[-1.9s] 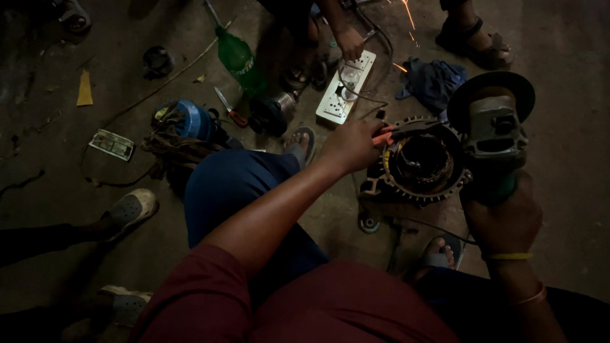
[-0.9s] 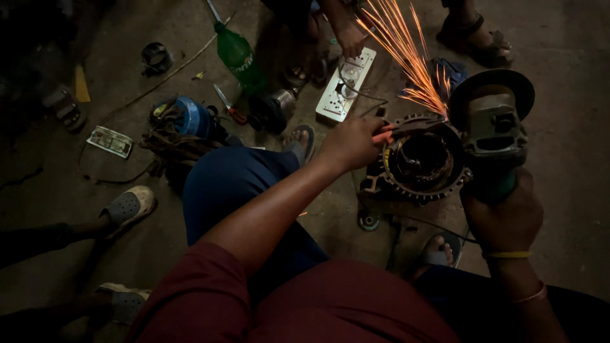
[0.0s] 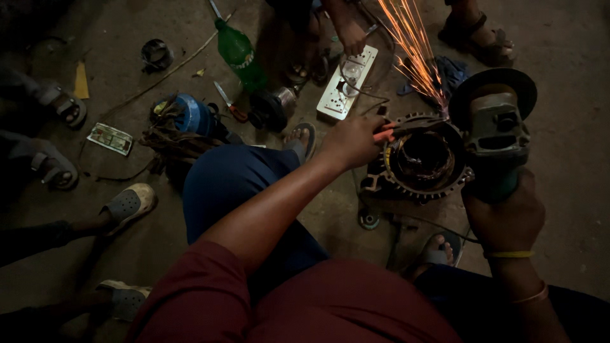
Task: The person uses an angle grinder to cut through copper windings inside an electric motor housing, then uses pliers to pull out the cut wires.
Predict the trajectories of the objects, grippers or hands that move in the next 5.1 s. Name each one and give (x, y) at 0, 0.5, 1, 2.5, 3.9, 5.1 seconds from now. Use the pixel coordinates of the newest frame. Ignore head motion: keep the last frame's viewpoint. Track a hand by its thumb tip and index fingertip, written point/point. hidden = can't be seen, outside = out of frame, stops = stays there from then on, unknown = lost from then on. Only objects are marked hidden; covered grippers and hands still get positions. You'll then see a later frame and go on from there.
green angle grinder: (496, 134) (496, 134) (494, 133) (492, 135) (544, 133) (532, 138)
small silver metal piece: hidden hidden hidden hidden (452, 141) (437, 103)
left hand: (385, 140)/(384, 126) (386, 140)/(383, 127) (389, 138)/(383, 127) (382, 140)/(380, 128) (389, 139)/(388, 114) (385, 128)/(373, 110)
right hand: (469, 181)/(500, 174) (468, 182)/(498, 173) (470, 182)/(501, 172) (468, 182)/(497, 174) (490, 175)/(513, 172) (477, 176)/(504, 172)

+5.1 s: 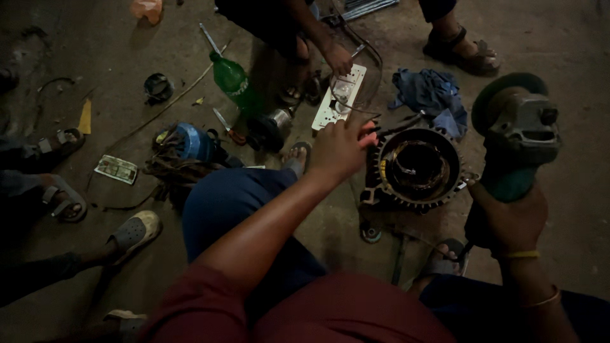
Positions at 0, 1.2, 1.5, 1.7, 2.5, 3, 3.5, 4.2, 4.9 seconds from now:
green angle grinder: (517, 141) (519, 156) (510, 160) (506, 158) (504, 160) (503, 150) (509, 149) (479, 158) (467, 156)
orange-handled pliers: (381, 133) (363, 166) (364, 167) (366, 166) (364, 164) (366, 129) (354, 127) (366, 133) (368, 137)
small silver metal piece: (422, 113) hidden hidden hidden (387, 142) (401, 115) (395, 123) (413, 127) (413, 131)
left hand: (374, 140)/(362, 124) (363, 171)/(357, 179) (367, 171)/(358, 182) (368, 170)/(360, 182) (365, 170)/(356, 182) (359, 142)/(354, 139) (343, 138)/(344, 117) (358, 138)/(353, 132) (360, 142)/(348, 140)
right hand: (467, 182)/(494, 176) (477, 192)/(491, 184) (471, 197)/(486, 191) (471, 196)/(488, 184) (468, 198)/(482, 192) (466, 185)/(480, 186) (462, 195)/(489, 187) (448, 205)/(470, 194) (439, 201)/(464, 191)

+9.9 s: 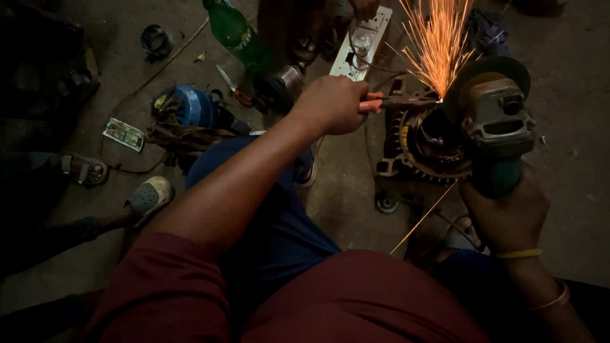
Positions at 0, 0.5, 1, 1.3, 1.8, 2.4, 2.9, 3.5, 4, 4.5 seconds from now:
green angle grinder: (496, 126) (495, 126) (494, 127) (493, 127) (491, 127) (491, 128) (490, 129) (490, 129) (491, 129) (540, 125)
left hand: (371, 112)/(357, 101) (374, 112)/(357, 101) (374, 112)/(358, 102) (375, 110)/(357, 101) (371, 109)/(356, 101) (371, 109)/(355, 101) (371, 111)/(355, 101) (374, 110)/(354, 101) (375, 109)/(354, 101) (368, 109)/(372, 85)
right hand: (461, 181)/(493, 165) (461, 183)/(491, 167) (460, 182)/(490, 166) (459, 184)/(488, 169) (460, 182)/(493, 164) (459, 182)/(491, 167) (460, 184)/(491, 168) (460, 184)/(485, 172) (459, 184)/(488, 170) (488, 162)/(514, 161)

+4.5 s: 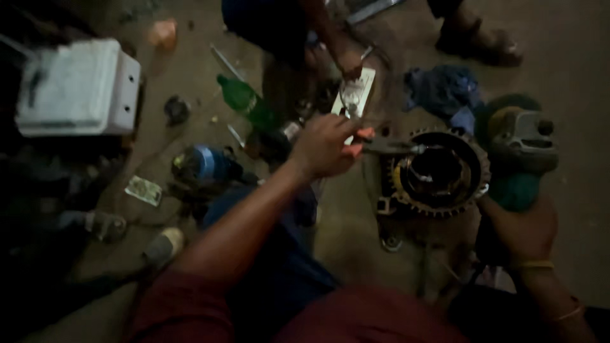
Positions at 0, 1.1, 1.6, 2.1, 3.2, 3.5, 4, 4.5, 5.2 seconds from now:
green angle grinder: (518, 157) (528, 157) (524, 156) (520, 155) (516, 161) (516, 162) (515, 162) (516, 162) (526, 167)
orange-handled pliers: (372, 145) (382, 153) (380, 135) (376, 129) (352, 92) (348, 96) (347, 96) (351, 97) (356, 85)
small silver metal piece: (420, 149) (414, 151) (403, 99) (386, 75) (357, 36) (355, 40) (356, 40) (362, 44) hidden
left hand: (360, 151)/(362, 131) (388, 161)/(391, 137) (390, 153)/(397, 141) (383, 156)/(388, 157) (359, 109)/(367, 123) (357, 110)/(363, 123) (354, 109)/(360, 122) (360, 113)/(363, 125) (371, 136)/(375, 141)
right hand: (477, 193)/(502, 191) (486, 190)/(504, 190) (482, 189)/(497, 204) (483, 190)/(493, 200) (480, 190)/(497, 210) (479, 191)/(488, 201) (479, 191)/(487, 200) (481, 190)/(489, 200) (488, 196)/(502, 197)

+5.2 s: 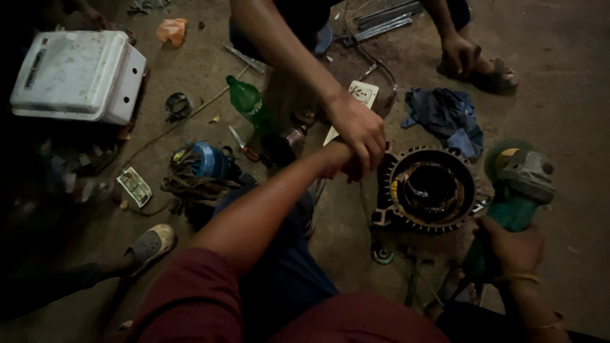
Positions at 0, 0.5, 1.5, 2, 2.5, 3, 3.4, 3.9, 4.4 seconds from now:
green angle grinder: (518, 192) (521, 200) (463, 220) (471, 229) (468, 234) (470, 237) (472, 236) (473, 228) (465, 229)
left hand: (372, 152)/(376, 158) (367, 117)/(371, 124) (452, 255)/(436, 256) (455, 266)/(451, 279) (455, 268)/(442, 275) (459, 271)/(448, 293) (462, 272)/(448, 287) (469, 273)/(453, 282) (468, 267)/(464, 270)
right hand: (481, 217)/(494, 220) (485, 219)/(493, 221) (443, 218)/(435, 218) (451, 229)/(441, 231) (449, 236)/(440, 242) (449, 236)/(442, 238) (451, 237)/(444, 239) (458, 251)/(455, 234) (450, 234)/(448, 237)

